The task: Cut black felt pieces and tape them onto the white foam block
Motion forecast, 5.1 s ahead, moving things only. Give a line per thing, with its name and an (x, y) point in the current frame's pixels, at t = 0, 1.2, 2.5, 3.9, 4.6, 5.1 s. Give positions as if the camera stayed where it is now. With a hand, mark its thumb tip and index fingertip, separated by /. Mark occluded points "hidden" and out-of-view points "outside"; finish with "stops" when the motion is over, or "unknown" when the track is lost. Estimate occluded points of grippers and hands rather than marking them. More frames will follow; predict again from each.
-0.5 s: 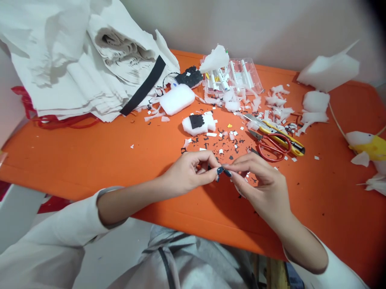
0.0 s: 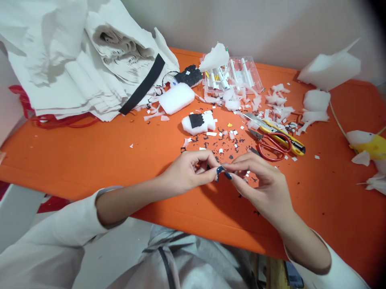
white foam block with black felt: (198, 122) (198, 122) (198, 122) (225, 145) (226, 147) (226, 149)
small black felt piece: (223, 169) (218, 157) (223, 167) (236, 153) (233, 156) (232, 155)
left hand: (218, 173)/(215, 176) (222, 159)/(215, 162) (218, 168)/(219, 170) (221, 160)/(221, 134) (223, 166)/(221, 137) (224, 169)/(221, 139)
right hand: (231, 173)/(225, 172) (230, 171)/(218, 155) (230, 168)/(227, 167) (242, 157)/(241, 160) (239, 158)/(237, 161) (238, 158)/(242, 165)

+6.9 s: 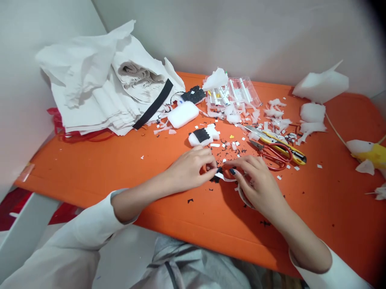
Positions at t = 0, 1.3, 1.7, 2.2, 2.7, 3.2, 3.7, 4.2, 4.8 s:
small black felt piece: (220, 169) (214, 158) (227, 174) (226, 172) (226, 173) (226, 173) (226, 173) (227, 174) (224, 171)
left hand: (216, 168)/(213, 172) (213, 160)/(213, 162) (221, 174)/(223, 177) (219, 173)/(220, 179) (220, 174)/(219, 181) (219, 175)/(218, 182) (221, 175)/(219, 182) (222, 174)/(220, 180) (217, 172)/(217, 174)
right hand: (234, 171)/(225, 167) (232, 163)/(234, 170) (234, 175)/(234, 179) (232, 172)/(233, 178) (230, 172)/(232, 179) (230, 172)/(232, 179) (229, 172)/(231, 179) (230, 174)/(231, 180) (232, 170)/(222, 170)

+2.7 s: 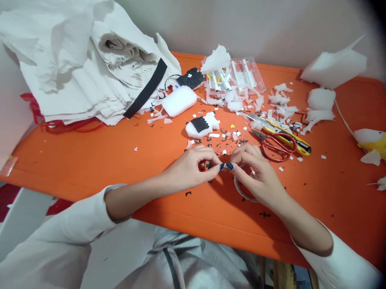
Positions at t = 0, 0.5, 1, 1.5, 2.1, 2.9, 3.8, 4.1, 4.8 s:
small black felt piece: (226, 165) (225, 165) (226, 165) (226, 166) (224, 163) (223, 160) (223, 155) (220, 150) (225, 152)
left hand: (219, 167)/(218, 174) (218, 167)/(217, 175) (220, 168)/(218, 174) (222, 166)/(219, 173) (216, 165)/(216, 166) (221, 157)/(220, 171) (218, 157)/(214, 161) (220, 149)/(218, 159) (225, 155)/(218, 159)
right hand: (230, 164)/(232, 172) (230, 165)/(232, 172) (229, 165)/(231, 172) (230, 167)/(231, 173) (232, 163)/(221, 162) (237, 163)/(229, 161) (239, 159)/(233, 144) (249, 154)/(238, 139) (259, 149)/(255, 131)

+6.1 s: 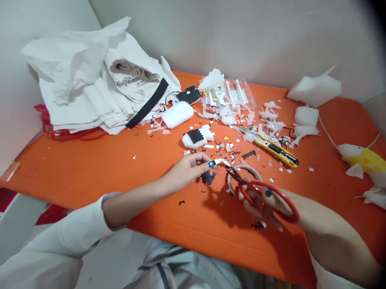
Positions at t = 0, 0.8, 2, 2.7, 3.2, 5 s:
small black felt piece: (215, 162) (215, 167) (214, 167) (214, 167) (215, 168) (214, 172)
left hand: (215, 165)/(211, 169) (220, 171)/(209, 177) (216, 168)/(210, 175) (217, 168)/(211, 175) (217, 170)/(212, 177) (218, 175)/(210, 181)

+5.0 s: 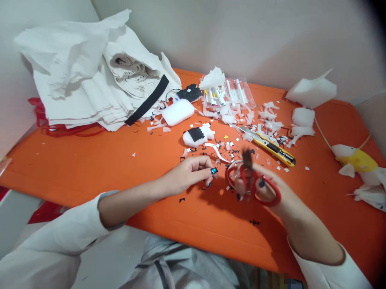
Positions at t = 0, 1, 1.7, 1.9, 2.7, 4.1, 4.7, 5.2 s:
small black felt piece: (216, 169) (223, 178) (223, 180) (221, 174) (222, 175) (216, 163) (217, 164) (221, 174)
left hand: (219, 172)/(211, 178) (215, 183)/(218, 180) (221, 181)/(216, 183) (221, 176)/(214, 178) (219, 178)/(213, 181) (218, 165)/(214, 168) (217, 167)/(210, 171) (216, 176)/(216, 179)

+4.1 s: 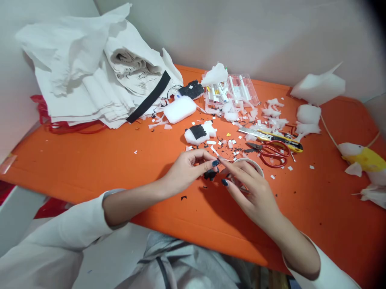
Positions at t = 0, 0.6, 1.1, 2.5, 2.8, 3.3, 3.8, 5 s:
white foam block with black felt: (200, 133) (200, 133) (200, 133) (215, 144) (226, 161) (228, 163) (230, 164) (225, 153)
small black felt piece: (218, 161) (219, 162) (223, 172) (242, 164) (243, 162) (243, 163) (242, 164) hidden
left hand: (220, 163)/(215, 166) (219, 165)/(212, 170) (218, 174)/(218, 177) (202, 153)/(208, 134) (211, 167)/(222, 153) (215, 171)/(226, 157) (218, 178)/(231, 163) (207, 163)/(215, 139)
right hand: (228, 182)/(218, 160) (229, 178)/(220, 161) (229, 174)/(227, 174) (248, 165)/(246, 168) (249, 164)/(249, 167) (248, 164)/(246, 168) (247, 165)/(246, 168) (258, 159)/(249, 150)

